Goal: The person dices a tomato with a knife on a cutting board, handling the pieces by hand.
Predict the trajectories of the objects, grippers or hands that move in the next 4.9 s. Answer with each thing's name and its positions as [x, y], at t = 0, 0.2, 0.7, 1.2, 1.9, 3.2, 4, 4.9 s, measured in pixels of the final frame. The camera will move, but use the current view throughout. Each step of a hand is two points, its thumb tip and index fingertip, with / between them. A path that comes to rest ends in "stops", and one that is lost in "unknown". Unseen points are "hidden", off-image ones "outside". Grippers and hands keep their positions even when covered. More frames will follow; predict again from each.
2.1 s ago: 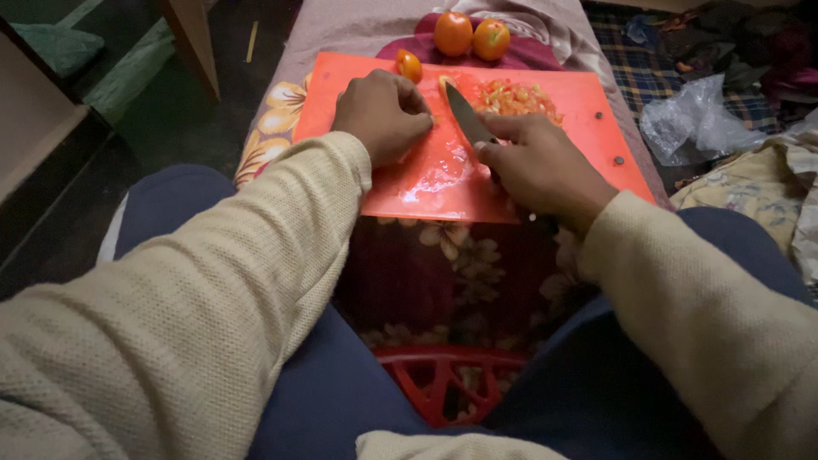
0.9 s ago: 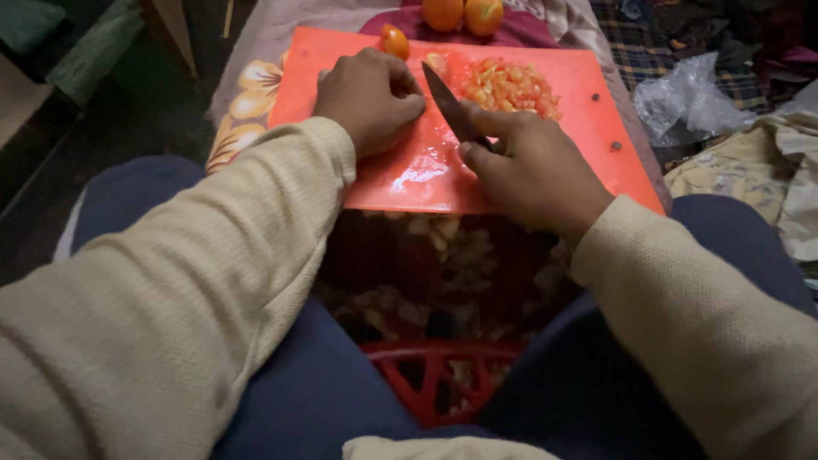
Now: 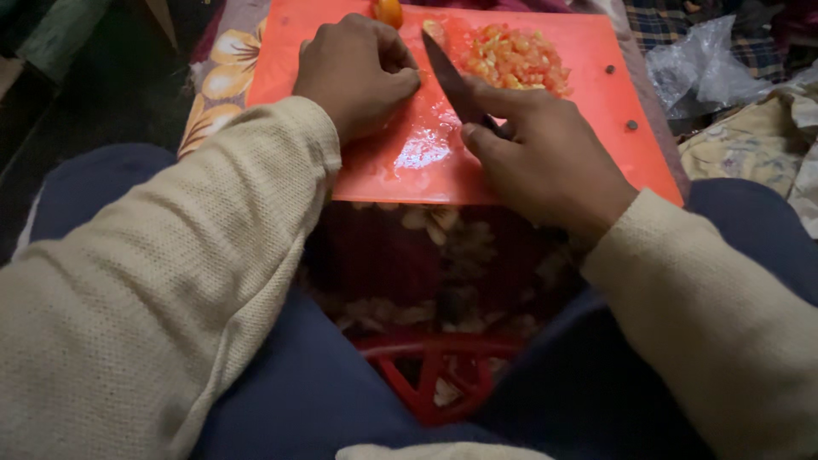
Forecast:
kitchen knife with black handle: [473, 112] [473, 109] [462, 120] [459, 124] [449, 112] [461, 109] [449, 95] [454, 93]
left hand: [409, 76]/[401, 74] [407, 80]/[400, 76] [406, 83]/[393, 76] [408, 81]/[398, 81] [409, 93]/[400, 88] [406, 69]/[399, 65] stops
right hand: [468, 133]/[459, 87] [466, 131]/[455, 86] [466, 146]/[453, 91] [469, 148]/[452, 107] [450, 129]/[440, 103] [462, 134]/[458, 83] [461, 118]/[449, 79] [455, 118]/[456, 72]

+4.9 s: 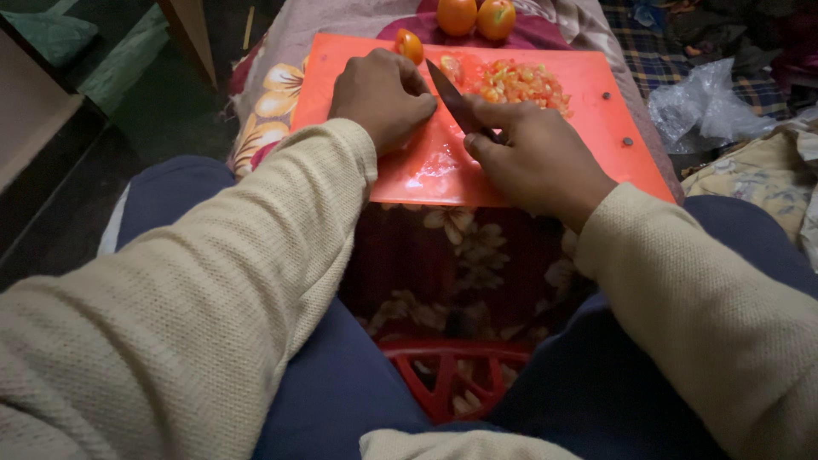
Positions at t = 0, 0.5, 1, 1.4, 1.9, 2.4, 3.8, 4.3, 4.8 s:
right hand: [469, 140]/[469, 102] [476, 148]/[457, 118] [467, 146]/[457, 114] [474, 136]/[462, 108] [467, 140]/[463, 107] [480, 143]/[454, 112] [469, 147]/[468, 104] [472, 149]/[471, 111] [474, 145]/[455, 112]

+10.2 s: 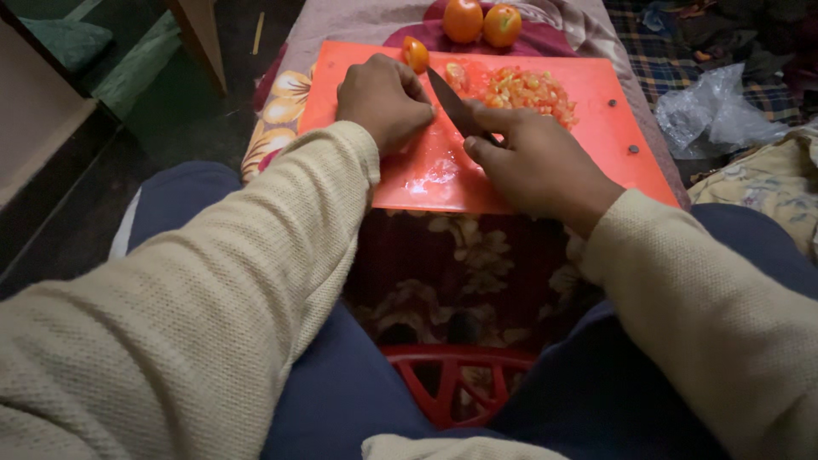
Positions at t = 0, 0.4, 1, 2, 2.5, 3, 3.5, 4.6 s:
kitchen knife with black handle: [468, 125] [463, 129] [455, 126] [465, 119] [472, 119] [500, 132] [496, 133] [515, 136]
left hand: [424, 108]/[419, 107] [420, 107]/[418, 108] [427, 109]/[420, 106] [430, 112]/[420, 112] [432, 100]/[418, 99] [417, 56]/[405, 70] [463, 102]/[459, 80] [498, 129]/[465, 81]
right hand: [467, 145]/[460, 113] [466, 150]/[464, 112] [465, 153]/[450, 117] [473, 141]/[458, 114] [467, 133]/[456, 98] [507, 151]/[499, 130] [499, 176]/[496, 124] [522, 169]/[524, 124]

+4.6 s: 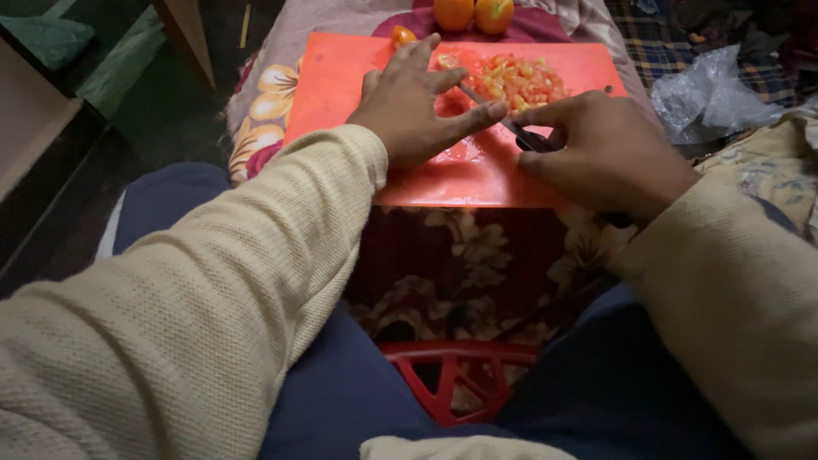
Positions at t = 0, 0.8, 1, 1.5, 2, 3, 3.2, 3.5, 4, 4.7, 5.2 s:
kitchen knife with black handle: [514, 128] [470, 127] [495, 132] [506, 115] [491, 123] [487, 121] [484, 118] [481, 117] [483, 117] [478, 111] [472, 107]
pale tomato slice: [447, 63] [447, 63] [447, 63] hidden hidden [440, 94] stops
left hand: [496, 121]/[462, 71] [473, 61]/[434, 35] [473, 60]/[434, 33] [469, 52]/[425, 43] [455, 41]/[418, 41] [436, 97]/[424, 84] [443, 99]/[423, 87] [445, 97]/[423, 92] stops
right hand: [522, 161]/[523, 115] [472, 127]/[458, 133] [501, 138]/[498, 161] [507, 134]/[495, 118] [507, 117]/[480, 98] [493, 144]/[476, 96] [494, 145]/[482, 106] [494, 141]/[472, 103] [497, 145]/[477, 109] [488, 139]/[477, 100] [485, 141]/[470, 90]

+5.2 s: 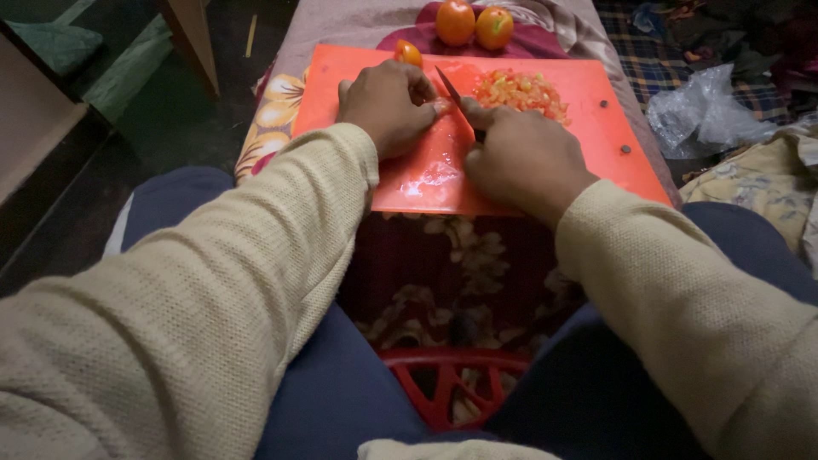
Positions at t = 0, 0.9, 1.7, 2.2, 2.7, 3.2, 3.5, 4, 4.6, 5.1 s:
right hand: [482, 150]/[468, 101] [484, 136]/[469, 93] [484, 146]/[480, 109] [476, 149]/[465, 104] [475, 152]/[466, 107] [484, 138]/[474, 103] [477, 146]/[476, 104] [471, 144]/[471, 107] [471, 147]/[455, 101] [469, 139]/[464, 101]

